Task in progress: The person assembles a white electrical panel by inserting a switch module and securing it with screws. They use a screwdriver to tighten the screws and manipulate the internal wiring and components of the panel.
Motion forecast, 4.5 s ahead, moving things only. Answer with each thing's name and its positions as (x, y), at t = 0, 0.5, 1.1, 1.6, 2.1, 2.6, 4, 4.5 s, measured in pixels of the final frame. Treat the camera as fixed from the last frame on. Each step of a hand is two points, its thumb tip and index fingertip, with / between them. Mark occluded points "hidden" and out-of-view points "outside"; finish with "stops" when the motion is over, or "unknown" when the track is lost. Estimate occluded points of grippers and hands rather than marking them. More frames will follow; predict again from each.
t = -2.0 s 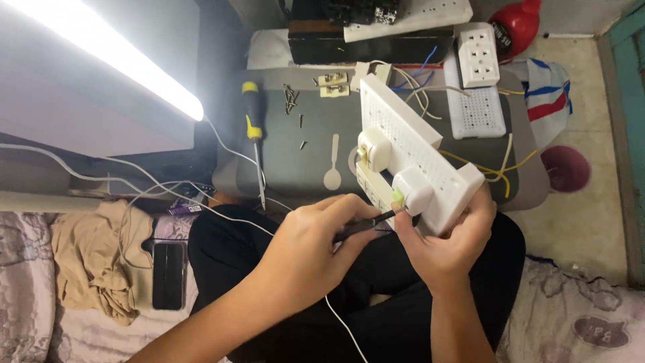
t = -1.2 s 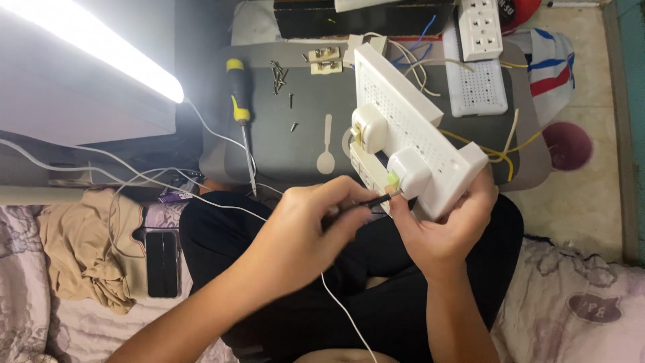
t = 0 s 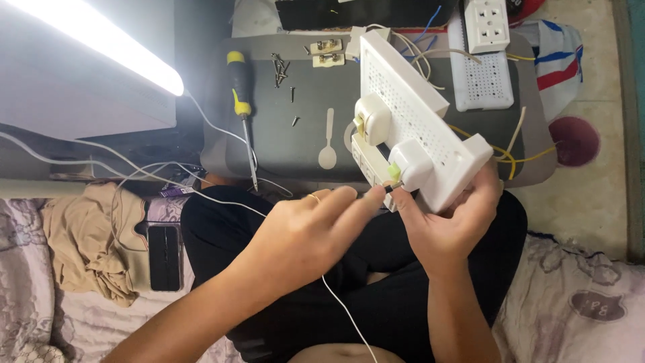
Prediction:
white electrical panel with switches and sockets: (420, 124) (416, 126) (453, 129) (375, 122) (371, 125) (374, 128) (396, 142) (385, 144)
small black screwdriver with blue cap: (383, 191) (336, 163) (286, 134) (308, 102) (309, 104) (311, 105) (250, 70) (277, 43)
left hand: (360, 214)/(377, 192) (356, 213)/(375, 189) (322, 139)/(312, 128) (324, 104)/(318, 98) (326, 106)/(317, 99) (327, 106)/(318, 99) (250, 72)/(248, 79) (278, 58)/(266, 55)
right hand: (392, 188)/(474, 153) (391, 185)/(466, 154) (459, 164)/(544, 104) (393, 135)/(428, 76) (392, 138)/(442, 75) (394, 143)/(407, 111) (433, 133)/(446, 96) (414, 132)/(435, 94)

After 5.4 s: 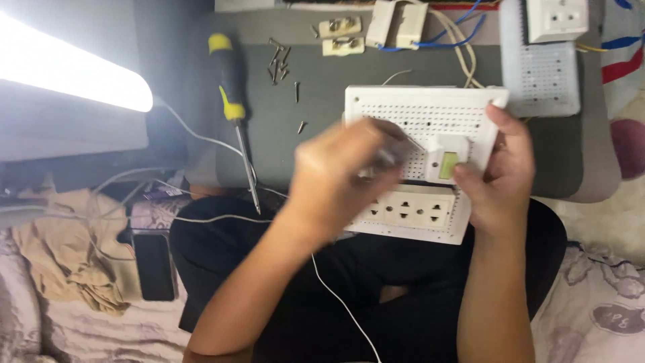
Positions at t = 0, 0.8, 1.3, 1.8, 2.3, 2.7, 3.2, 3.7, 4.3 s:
white electrical panel with switches and sockets: (421, 163) (425, 152) (425, 154) (476, 191) (387, 226) (382, 229) (382, 241) (375, 237) (457, 191)
small black screwdriver with blue cap: (383, 161) (422, 196) (431, 193) (383, 253) hidden hidden hidden hidden (416, 243)
left hand: (394, 156)/(396, 148) (412, 164)/(418, 164) (418, 164)/(418, 173) (431, 256)/(427, 240) (393, 259)/(378, 262) (364, 232)/(354, 231) (343, 233)/(336, 231) (380, 266)/(367, 259) (452, 245)/(437, 233)
right hand: (454, 163)/(492, 112) (459, 164)/(493, 109) (461, 168)/(497, 113) (452, 276)/(490, 237) (368, 293)/(393, 292) (382, 287)/(384, 289) (386, 296)/(385, 289) (403, 296)/(397, 267) (485, 241)/(503, 192)

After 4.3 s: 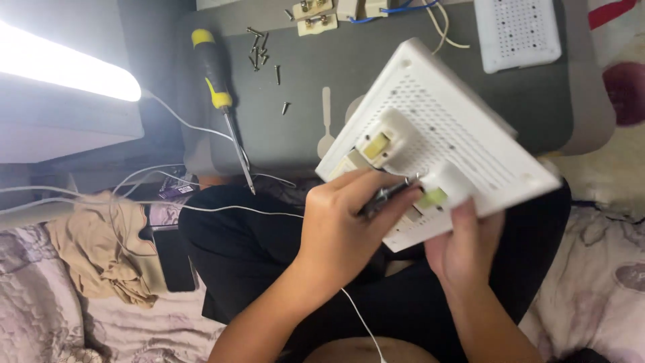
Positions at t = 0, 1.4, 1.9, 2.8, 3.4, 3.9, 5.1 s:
white electrical panel with switches and sockets: (428, 148) (418, 167) (412, 171) (403, 180) (392, 188) (393, 186) (417, 180)
small black screwdriver with blue cap: (383, 198) (418, 212) hidden hidden hidden hidden (389, 234)
left hand: (416, 195)/(402, 186) (382, 212)/(386, 199) (351, 214)/(373, 212) (348, 208)/(359, 219) (368, 219)/(376, 222) (361, 223)/(378, 207) (377, 232)/(374, 213)
right hand: (456, 192)/(476, 144) (452, 192)/(453, 150) (443, 194)/(446, 152) (438, 192)/(439, 154) (426, 185)/(424, 154) (434, 188)/(434, 156) (444, 206)/(456, 172)

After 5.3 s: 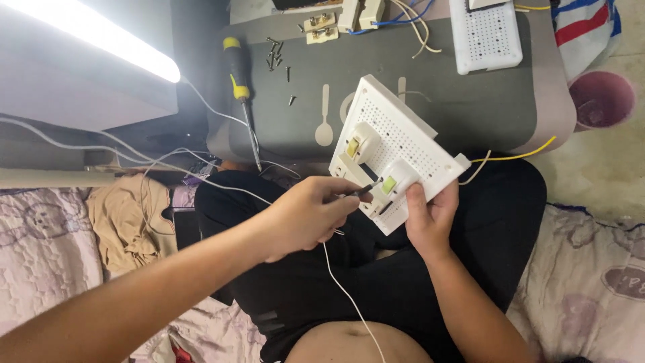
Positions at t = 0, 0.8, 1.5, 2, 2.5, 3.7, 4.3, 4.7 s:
white electrical panel with switches and sockets: (396, 154) (404, 149) (396, 152) (389, 157) (386, 158) (406, 173) stops
small black screwdriver with blue cap: (355, 193) (315, 98) (344, 87) stops
large yellow and black screwdriver: (241, 91) (241, 91) (241, 91) (308, 196) (317, 187) (297, 286) (294, 284) (300, 292)
left hand: (353, 201)/(366, 200) (313, 124)/(314, 118) (244, 69)/(233, 13) (279, 205)/(197, 228) (298, 189)/(227, 206) (286, 294)/(288, 268) (281, 298)/(279, 265) (277, 301)/(291, 284)
right hand: (412, 182)/(430, 153) (436, 164)/(453, 133) (434, 156)/(439, 128) (425, 161)/(431, 135) (422, 162)/(429, 136) (419, 221)/(428, 203) (416, 218)/(421, 210) (417, 221)/(424, 210)

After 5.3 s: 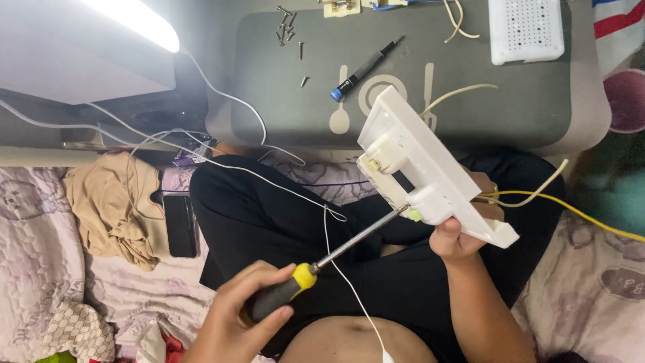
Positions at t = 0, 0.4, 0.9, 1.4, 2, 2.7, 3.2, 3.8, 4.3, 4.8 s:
left hand: (289, 308)/(295, 272) (290, 302)/(301, 281) (289, 301)/(309, 285) (279, 290)/(308, 280) (286, 304)/(306, 282) (291, 301)/(298, 266) (287, 295)/(290, 257) (285, 288)/(304, 264) (286, 287)/(299, 264) (288, 289)/(298, 266)

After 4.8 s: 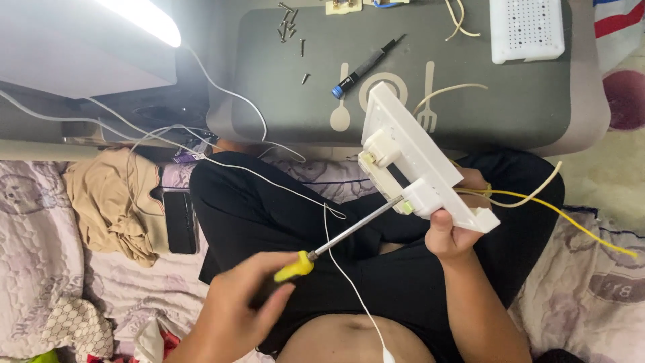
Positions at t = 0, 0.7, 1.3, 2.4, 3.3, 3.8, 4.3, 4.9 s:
white electrical panel with switches and sockets: (421, 162) (413, 163) (405, 173) (430, 96) (402, 112) (406, 129) (428, 138) (432, 135)
large yellow and black screwdriver: (300, 264) (264, 277) (255, 282) (256, 40) (284, 35) (284, 35) (280, 45) (246, 44)
left hand: (286, 283)/(297, 261) (277, 286)/(287, 257) (278, 281)/(278, 260) (286, 73)/(274, 40) (413, 123)/(441, 73) (411, 135)/(438, 109) (303, 80)/(282, 43) (333, 72)/(316, 63)
right hand: (438, 212)/(443, 194) (436, 213)/(465, 176) (435, 215)/(452, 192) (491, 50)/(504, 42) (449, 86)/(447, 61) (448, 92)/(430, 83) (487, 95)/(489, 85) (490, 86)/(490, 79)

